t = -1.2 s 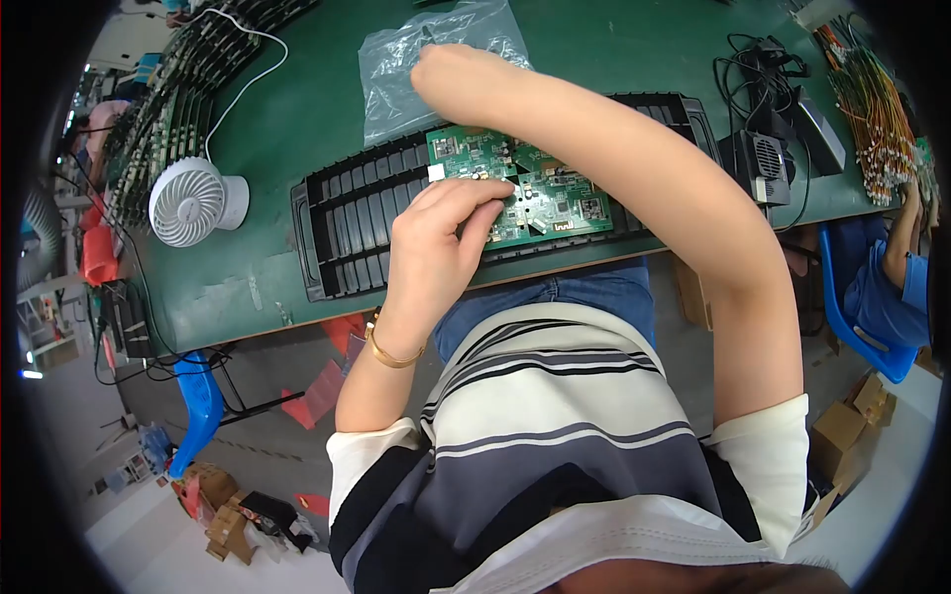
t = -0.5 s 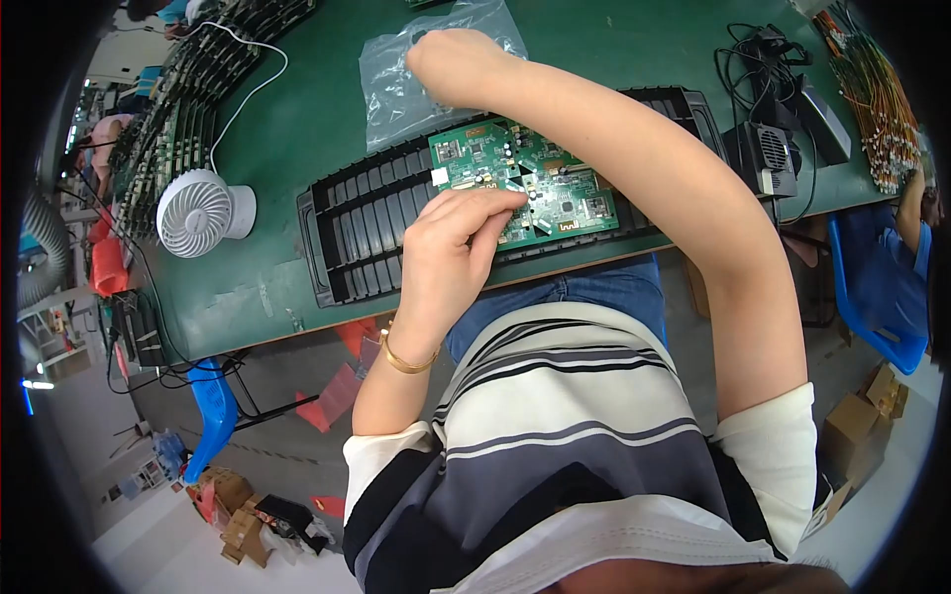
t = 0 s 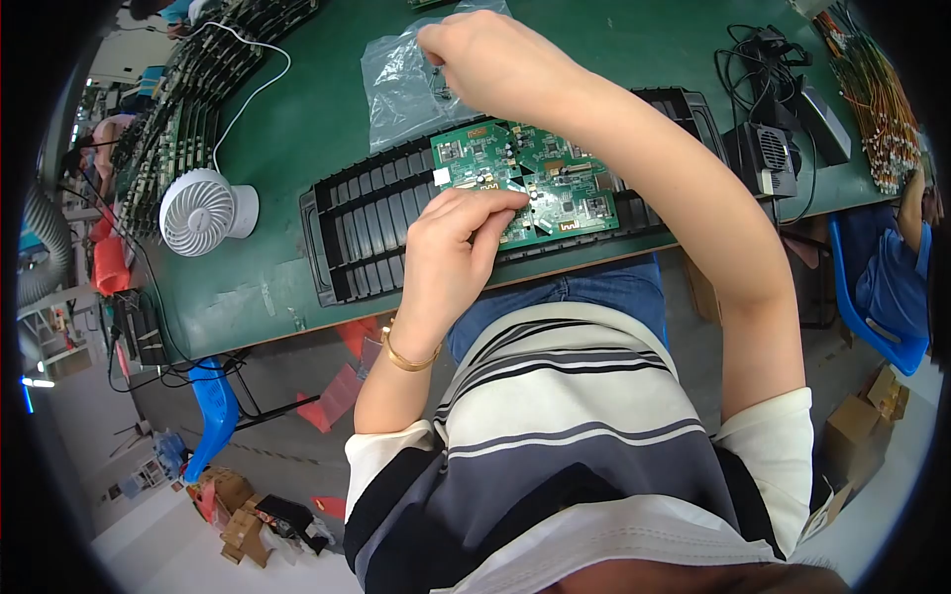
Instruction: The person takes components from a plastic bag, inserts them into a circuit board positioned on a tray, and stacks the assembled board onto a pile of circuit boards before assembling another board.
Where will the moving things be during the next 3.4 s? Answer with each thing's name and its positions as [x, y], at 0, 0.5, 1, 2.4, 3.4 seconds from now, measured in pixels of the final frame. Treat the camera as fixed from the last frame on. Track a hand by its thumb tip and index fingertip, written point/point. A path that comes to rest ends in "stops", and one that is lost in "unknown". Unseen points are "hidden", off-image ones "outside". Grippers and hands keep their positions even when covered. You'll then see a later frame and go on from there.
small electronic component: hidden [534, 133] [552, 171] [549, 189] [527, 196]
small electronic component: hidden hidden hidden [438, 53] [506, 204]
left hand: [504, 219]/[518, 204] [505, 218]/[517, 204] [509, 219]/[516, 205] [434, 60]/[434, 57] [496, 226]/[497, 205]
right hand: [456, 64]/[449, 62] [550, 142]/[542, 134] [574, 182]/[566, 171] [564, 204]/[554, 194] [547, 206]/[537, 196]

